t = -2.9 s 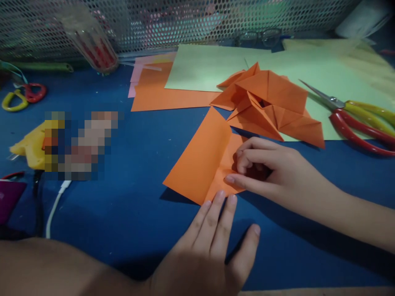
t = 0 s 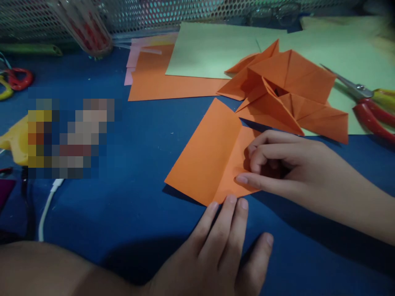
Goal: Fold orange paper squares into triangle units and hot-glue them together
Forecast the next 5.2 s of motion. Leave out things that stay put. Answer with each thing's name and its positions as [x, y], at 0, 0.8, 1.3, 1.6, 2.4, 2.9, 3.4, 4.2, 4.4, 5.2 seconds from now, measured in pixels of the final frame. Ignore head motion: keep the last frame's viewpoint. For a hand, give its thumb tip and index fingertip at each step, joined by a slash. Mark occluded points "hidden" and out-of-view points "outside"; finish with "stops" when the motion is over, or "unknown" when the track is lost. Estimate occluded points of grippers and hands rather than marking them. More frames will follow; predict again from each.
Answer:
orange paper square: [222, 160] [222, 158] [223, 159] [223, 159] [227, 159] [226, 160] [210, 168] [205, 171] [204, 172] [257, 195]
left hand: [254, 252]/[262, 228] [252, 254]/[258, 227] [252, 252]/[258, 226] [249, 252]/[256, 226] [248, 253]/[258, 229] [240, 257]/[262, 226] [268, 291]/[273, 265] [270, 292]/[265, 236] [263, 277]/[265, 234] unknown
right hand: [235, 174]/[263, 181] [236, 173]/[264, 182] [236, 175]/[262, 181] [242, 173]/[248, 176] [301, 183]/[271, 192] [252, 196]/[238, 151] [286, 197]/[246, 199] [249, 175]/[252, 182] [247, 175]/[256, 182] [327, 192]/[354, 233]

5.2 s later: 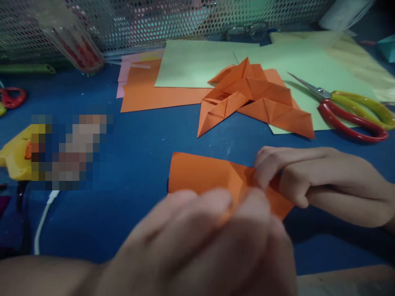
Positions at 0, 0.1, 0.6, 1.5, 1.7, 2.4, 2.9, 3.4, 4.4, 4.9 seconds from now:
orange paper square: [231, 187] [237, 230] [212, 280] [231, 227] [236, 226] [242, 223] stops
left hand: [260, 234]/[269, 201] [229, 197]/[250, 168] [248, 258]/[268, 251] [216, 202]/[213, 196] [228, 207]/[213, 195] [217, 191]/[218, 173] [216, 190]/[224, 168] [219, 190]/[223, 170] [219, 215]/[221, 201] [221, 192]/[218, 183]
right hand: [285, 180]/[308, 211] [284, 177]/[299, 213] [266, 162]/[251, 159] [246, 178]/[234, 156] [247, 170]/[236, 154] [259, 186]/[251, 198] [267, 192]/[233, 199] [262, 193]/[231, 199] [253, 199]/[235, 196] [253, 200]/[237, 197]

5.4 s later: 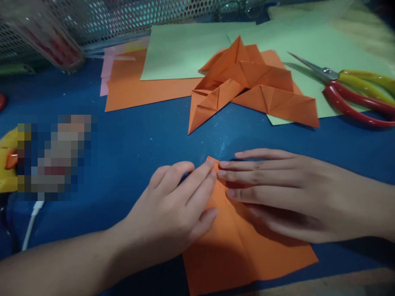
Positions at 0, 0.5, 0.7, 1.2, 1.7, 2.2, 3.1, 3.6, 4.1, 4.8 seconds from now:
left hand: [213, 196]/[213, 173] [210, 197]/[215, 174] [210, 197]/[215, 174] [218, 200]/[206, 208] [215, 201]/[214, 194] [203, 198]/[212, 190] [206, 199]/[212, 196] [210, 196]/[208, 196] [210, 197]/[209, 195] [205, 207]/[212, 195]
right hand: [249, 203]/[228, 198] [251, 200]/[227, 198] [251, 199]/[227, 197] [252, 200]/[229, 197] [252, 201]/[227, 198] [252, 201]/[226, 199] [252, 202]/[226, 199] [271, 201]/[247, 208] unknown

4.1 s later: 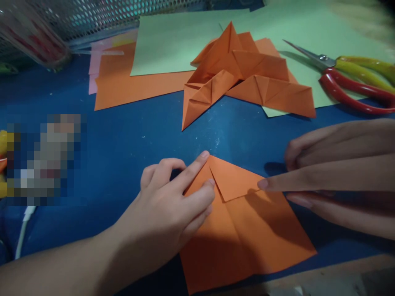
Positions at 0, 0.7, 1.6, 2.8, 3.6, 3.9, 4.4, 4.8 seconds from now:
orange paper square: [235, 226] [235, 227] [232, 227] [232, 232] stops
left hand: [205, 194]/[205, 191] [201, 204]/[208, 192] [198, 212]/[206, 191] [212, 228]/[210, 201] [212, 217]/[208, 193] [211, 217]/[208, 193] [213, 217]/[209, 179] [221, 219]/[208, 177]

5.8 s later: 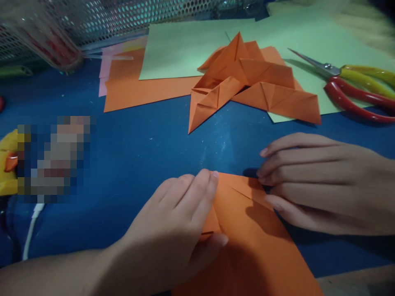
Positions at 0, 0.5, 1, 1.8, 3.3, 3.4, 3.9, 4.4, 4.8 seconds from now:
orange paper square: [238, 238] [238, 239] [236, 238] [237, 238] [272, 211] [263, 204] [242, 176] [210, 160] [206, 161]
left hand: [230, 230]/[215, 179] [227, 230]/[215, 179] [225, 228]/[206, 177] [222, 224]/[201, 178] [213, 218]/[203, 195] [214, 213]/[199, 197] [219, 231]/[217, 207] [221, 238]/[218, 222] [212, 244]/[225, 215]
right hand: [258, 193]/[276, 205] [243, 188]/[247, 187] [250, 189]/[246, 204] [254, 190]/[238, 204] [304, 239]/[259, 187] [271, 278]/[228, 172] [303, 220]/[252, 220] [269, 167]/[255, 183] [255, 177]/[257, 182]

